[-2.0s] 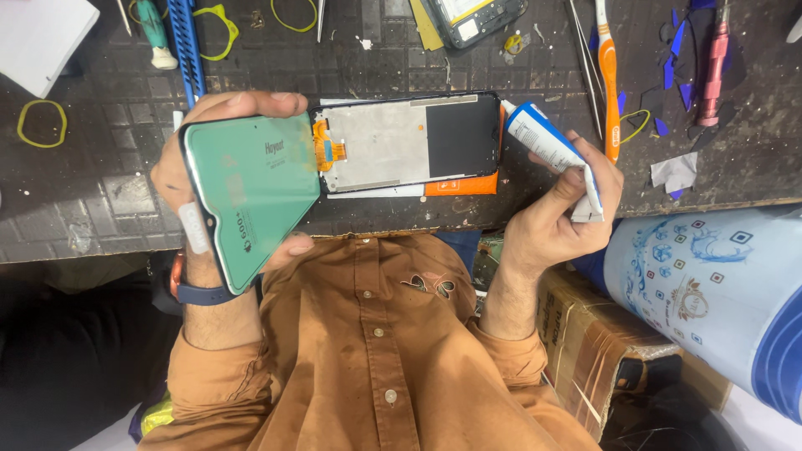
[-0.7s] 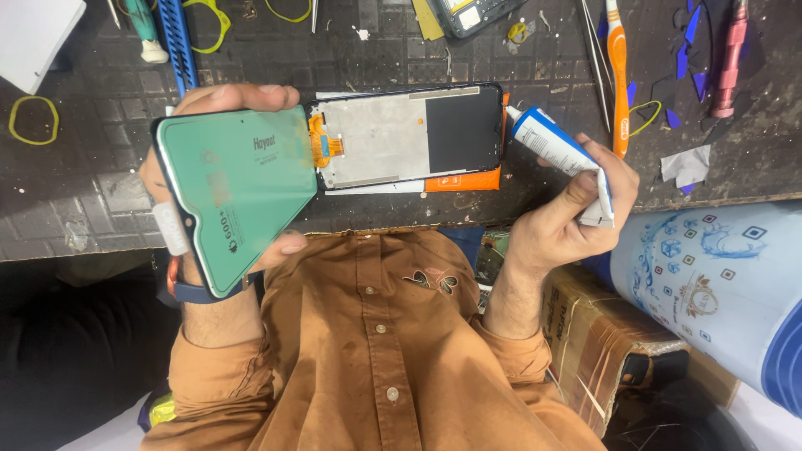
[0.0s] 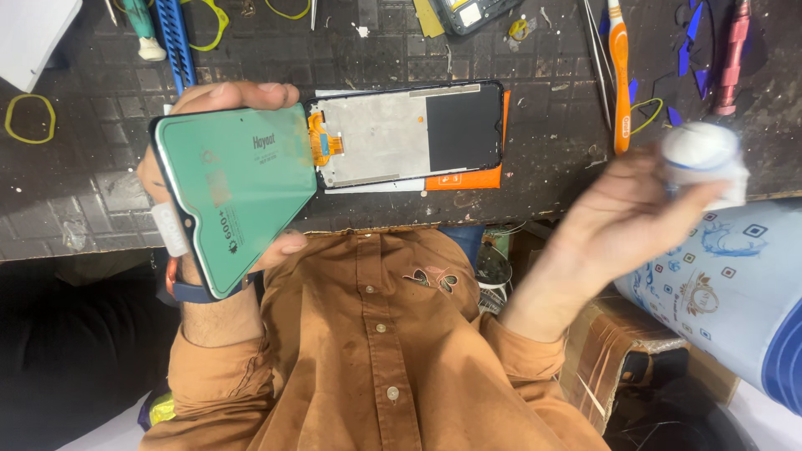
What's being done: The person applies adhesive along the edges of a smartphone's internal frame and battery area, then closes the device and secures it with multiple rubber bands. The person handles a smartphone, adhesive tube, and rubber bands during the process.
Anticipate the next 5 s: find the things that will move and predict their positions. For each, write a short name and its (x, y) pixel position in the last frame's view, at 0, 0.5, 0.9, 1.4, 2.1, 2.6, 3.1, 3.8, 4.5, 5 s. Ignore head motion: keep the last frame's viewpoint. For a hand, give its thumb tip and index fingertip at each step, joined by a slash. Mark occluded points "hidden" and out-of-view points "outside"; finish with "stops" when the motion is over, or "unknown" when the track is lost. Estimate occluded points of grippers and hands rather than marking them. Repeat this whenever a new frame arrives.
blue and white adhesive tube: (703, 160) (715, 231) (501, 231) (493, 229) (453, 164) (472, 168) (486, 195) (460, 227) (499, 219) (538, 232)
phone screen with black Crown film and green backing: (238, 187) (245, 207) (251, 200) (254, 206) (267, 213) (267, 208) (258, 211) (263, 205) (253, 210) (263, 203)
purple smartphone body: (410, 133) (406, 150) (405, 140) (407, 138) (394, 144) (403, 140) (397, 141) (402, 141) (402, 143) (409, 141)
left hand: (318, 237)/(224, 106) (313, 255)/(250, 113) (320, 244)/(252, 108) (329, 250)/(250, 112) (330, 250)/(259, 115) (332, 247)/(258, 110) (329, 247)/(254, 110) (332, 246)/(261, 114) (334, 250)/(259, 121) (332, 249)/(249, 106)
right hand: (724, 195)/(720, 150) (749, 242)/(742, 208) (531, 215)/(504, 204) (529, 221)/(508, 202) (475, 173)/(477, 158) (494, 177)/(499, 161) (513, 199)/(518, 185) (477, 229)/(484, 216) (521, 226)/(528, 211) (572, 249)/(571, 223)

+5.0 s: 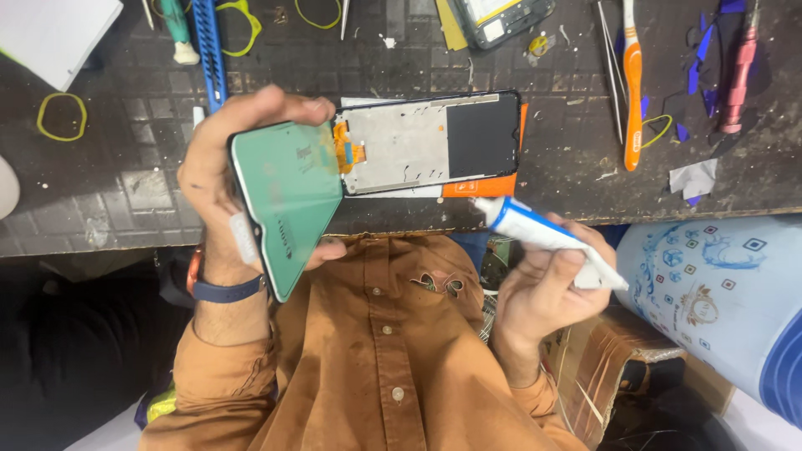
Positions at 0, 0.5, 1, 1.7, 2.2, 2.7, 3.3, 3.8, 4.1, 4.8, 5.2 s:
blue and white adhesive tube: (548, 237) (537, 195) (574, 168) (529, 252) (515, 220) (477, 219) (487, 156) (418, 326) (456, 316) (484, 250) (440, 249)
phone screen with black Crown film and green backing: (287, 199) (292, 211) (366, 247) (468, 128) (471, 124) (448, 140) (390, 130) (395, 135) (396, 107) (402, 102) (403, 100)
purple smartphone body: (430, 143) (426, 138) (442, 132) hidden hidden (438, 146) (386, 141) (390, 145) (393, 120) stops
flat orange and white package: (442, 190) (442, 190) (461, 179) hidden hidden hidden (441, 108) (444, 136) (420, 106) stops
left hand: (351, 246)/(277, 105) (356, 260)/(293, 120) (357, 233)/(353, 188) (466, 148)/(492, 84) (463, 141)/(487, 73) (446, 151)/(449, 93) (376, 134)/(365, 86) (381, 127)/(367, 75) (378, 100)/(360, 42) (380, 62)/(352, 105) (381, 58)/(353, 101)
right hand: (582, 253)/(580, 228) (567, 211)/(560, 183) (603, 183)/(594, 151) (560, 239)/(561, 216) (539, 201)/(537, 155) (504, 195)/(507, 148) (496, 117)/(474, 101) (410, 302)/(354, 243) (442, 291)/(395, 223) (519, 265)/(510, 233) (463, 259)/(466, 233)

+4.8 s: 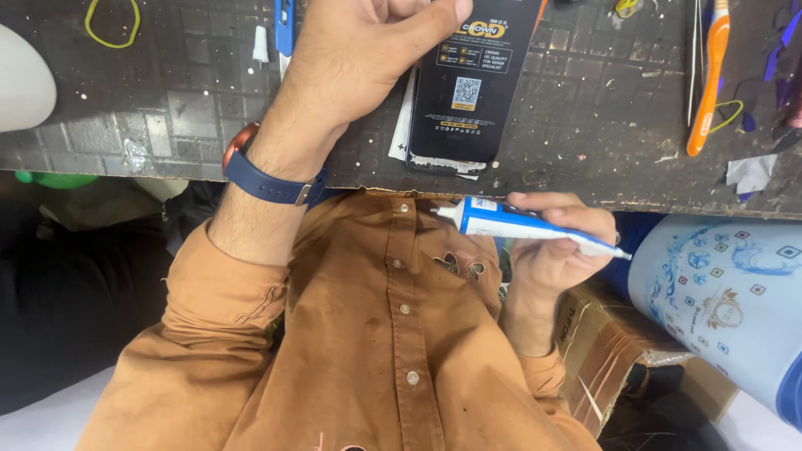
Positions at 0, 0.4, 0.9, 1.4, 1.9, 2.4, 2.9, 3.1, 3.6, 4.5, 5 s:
blue and white adhesive tube: (526, 225) (485, 217) (484, 208) (487, 210) (491, 211) (499, 210) (509, 210) (512, 210) (519, 212) (530, 215) (539, 215)
left hand: (458, 4)/(419, 49) (460, 0)/(421, 45) (462, 2)/(414, 48) (458, 4)/(434, 30) (450, 4)/(439, 16) (450, 5)/(439, 9) (446, 6)/(436, 9) (447, 3)/(437, 9) outside/(422, 33) (443, 3)/(421, 24) (440, 4)/(419, 22)
right hand: (566, 244)/(555, 212) (511, 230)/(514, 204) (504, 209)/(506, 195) (510, 208)/(511, 197) (511, 219)/(514, 198) (522, 227)/(523, 197) (530, 228)/(530, 197) (533, 229)/(534, 198) (543, 230)/(543, 199) (555, 234)/(556, 205) (562, 235)/(559, 204)

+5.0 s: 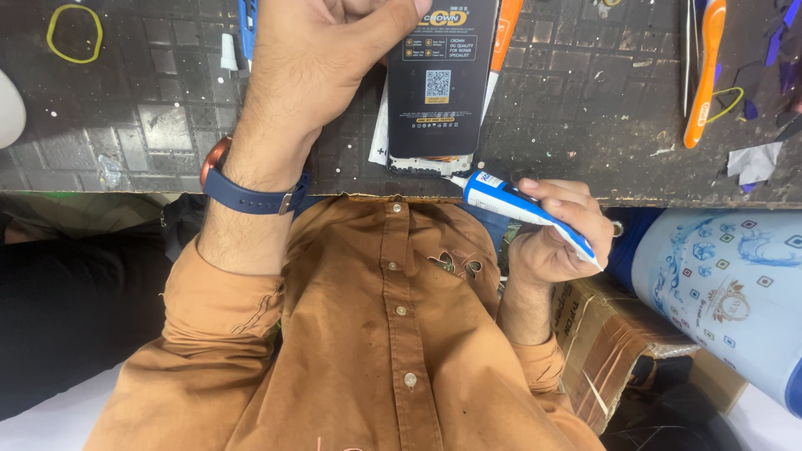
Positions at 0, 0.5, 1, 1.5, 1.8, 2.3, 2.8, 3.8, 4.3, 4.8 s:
blue and white adhesive tube: (530, 212) (538, 211) (546, 210) (550, 210) (551, 212) (559, 203) (696, 111) outside stops
purple smartphone body: (442, 66) (442, 66) (442, 66) (442, 66) (442, 66) (442, 66) (442, 66) (442, 66) (442, 66) (434, 47)
left hand: (417, 1)/(396, 19) outside/(397, 15) outside outside/(402, 2) (409, 2)/(395, 11) (406, 6)/(393, 3) (417, 6)/outside (434, 39)/outside (436, 26)/outside (474, 162)/(365, 63)
right hand: (553, 232)/(551, 199) (563, 232)/(560, 201) (576, 234)/(575, 202) (583, 235)/(581, 204) (586, 236)/(584, 204) (593, 233)/(594, 197) (704, 141)/(718, 107) outside outside outside

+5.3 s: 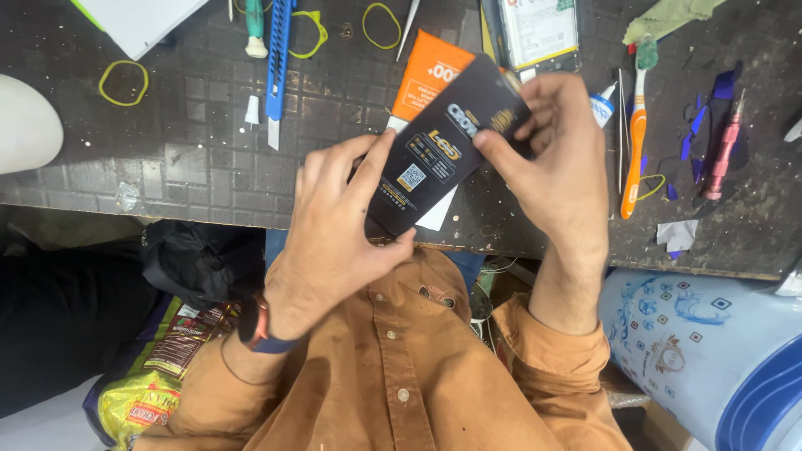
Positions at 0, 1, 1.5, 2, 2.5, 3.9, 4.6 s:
phone screen with black Crown film and green backing: (444, 148) (456, 157) (451, 156) (447, 157) (448, 164) (431, 214) (477, 213)
purple smartphone body: (441, 150) (456, 157) (453, 156) (449, 157) (450, 164) (430, 208) (476, 206)
left hand: (406, 231)/(390, 129) (389, 234)/(358, 159) (389, 230)/(359, 168) (388, 229)/(358, 169) (385, 226)/(355, 155) (355, 230)/(332, 215) (476, 232)/(473, 189)
right hand: (477, 134)/(521, 89) (497, 163)/(543, 113) (489, 162)/(531, 113) (484, 165)/(530, 105) (487, 161)/(541, 119) (524, 197)/(527, 183) (463, 187)/(479, 165)

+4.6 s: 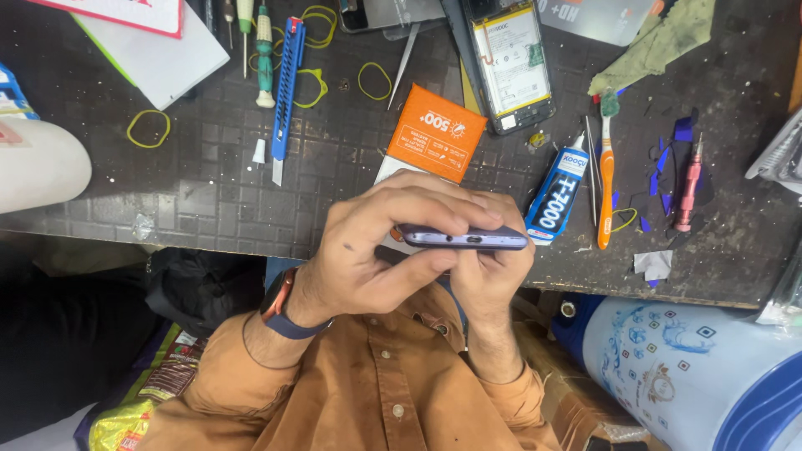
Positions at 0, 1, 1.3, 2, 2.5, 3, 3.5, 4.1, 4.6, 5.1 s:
phone screen with black Crown film and green backing: (464, 244) (457, 252) (460, 249) (457, 221) (466, 264) (425, 234) (423, 200) (429, 209) (413, 201) (434, 215)
purple smartphone body: (464, 238) (457, 247) (460, 245) (457, 215) (466, 257) (425, 230) (423, 200) (429, 209) (413, 201) (434, 215)
left hand: (460, 259)/(455, 224) (451, 261)/(445, 232) (452, 258)/(446, 228) (434, 227)/(432, 200) (462, 307)/(462, 221) (420, 193)/(424, 152) (476, 141)/(467, 140) (491, 191)/(490, 151) (394, 173)/(387, 136) (390, 262)/(333, 202)
right hand: (452, 221)/(467, 201) (494, 269)/(506, 233) (498, 268)/(507, 232) (492, 239)/(516, 177) (498, 274)/(489, 234) (421, 278)/(497, 185) (389, 296)/(468, 202) (397, 268)/(455, 204) (408, 259)/(414, 165) (419, 248)/(449, 165)

